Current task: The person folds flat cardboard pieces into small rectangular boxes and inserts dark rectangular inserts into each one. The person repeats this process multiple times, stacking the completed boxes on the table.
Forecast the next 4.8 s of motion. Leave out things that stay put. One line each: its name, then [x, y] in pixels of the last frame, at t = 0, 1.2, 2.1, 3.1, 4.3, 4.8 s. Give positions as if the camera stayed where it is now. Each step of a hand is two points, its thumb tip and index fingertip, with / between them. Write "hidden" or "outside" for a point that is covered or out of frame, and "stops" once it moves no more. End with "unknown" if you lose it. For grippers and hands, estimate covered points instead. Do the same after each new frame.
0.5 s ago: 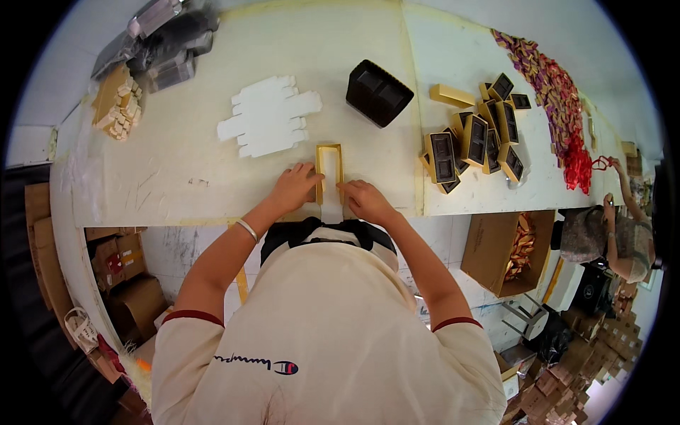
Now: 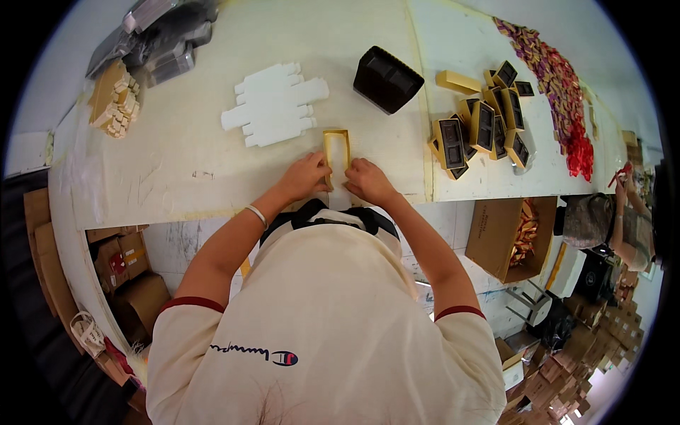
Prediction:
gold cardboard box: [337, 158] [334, 137] [337, 134] [336, 129] [345, 154] [355, 144]
left hand: [326, 189]/[328, 173] [327, 166]/[331, 162] [329, 160]/[329, 148] [330, 157]/[329, 156] [335, 137]/[344, 114] [347, 143]/[348, 103]
right hand: [349, 186]/[348, 177] [341, 176]/[336, 161] [344, 163]/[346, 157] [341, 161]/[340, 157] [351, 130]/[351, 104] [356, 115]/[356, 103]

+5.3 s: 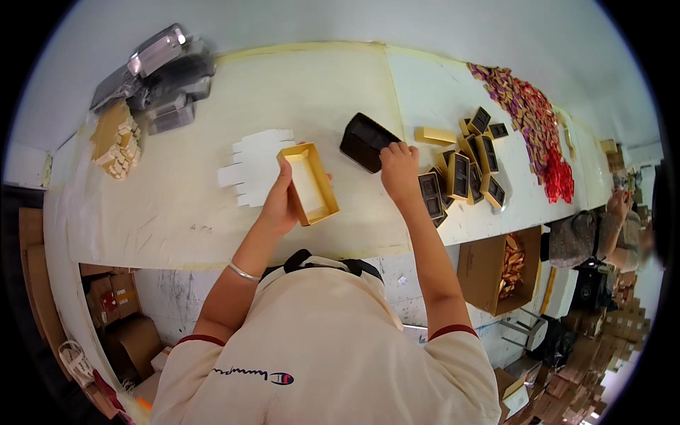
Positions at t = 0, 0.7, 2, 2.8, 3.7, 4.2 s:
gold cardboard box: [308, 185] [303, 160] [334, 182] [409, 211] [498, 148] [498, 148]
dark plastic tray insert: [371, 140] [341, 203] [334, 180] [412, 207] [501, 147] [501, 147]
flat white cardboard blank: [258, 167] [258, 167] [258, 167] [258, 167] [266, 168] [337, 206]
left hand: [277, 157]/[312, 152] [283, 159]/[306, 126] [335, 173]/[354, 157] [383, 180]/[407, 186] [263, 205]/[265, 198] [327, 237]/[328, 232]
right hand: [383, 158]/[384, 159] [377, 200]/[368, 207] [354, 222]/[350, 209] [388, 245]/[404, 232] [312, 220]/[308, 205] [355, 239]/[352, 231]

